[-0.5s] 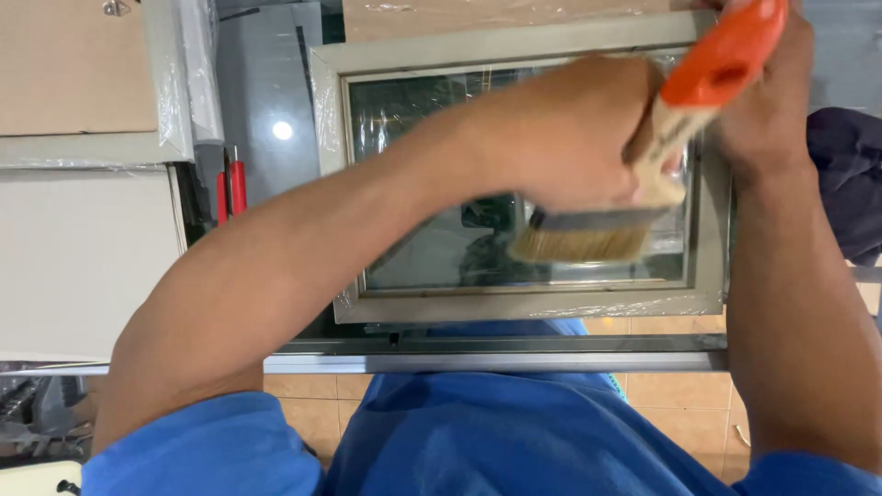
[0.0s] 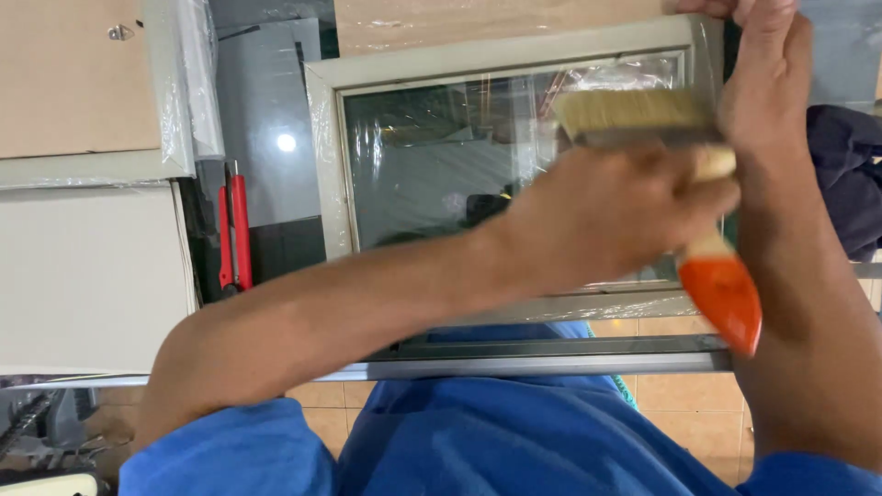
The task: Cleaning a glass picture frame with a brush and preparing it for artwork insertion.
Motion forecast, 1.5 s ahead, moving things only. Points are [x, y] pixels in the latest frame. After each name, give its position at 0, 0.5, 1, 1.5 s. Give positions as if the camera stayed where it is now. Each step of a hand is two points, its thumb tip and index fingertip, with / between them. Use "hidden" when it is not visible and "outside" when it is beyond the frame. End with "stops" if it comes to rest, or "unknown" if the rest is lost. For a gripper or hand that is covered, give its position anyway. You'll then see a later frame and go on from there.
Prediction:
wide paintbrush with orange-tipped handle: [678, 207] [639, 170] [784, 48] [467, 109]
beige glass picture frame in plastic wrap: [521, 179] [498, 185] [511, 163] [516, 168]
left hand: [677, 178]/[690, 181] [632, 218]/[616, 183] [308, 66]/[300, 50] [330, 62]/[313, 54]
right hand: [775, 3]/[688, 8] [671, 164]/[612, 80] outside [431, 116]/[409, 83]

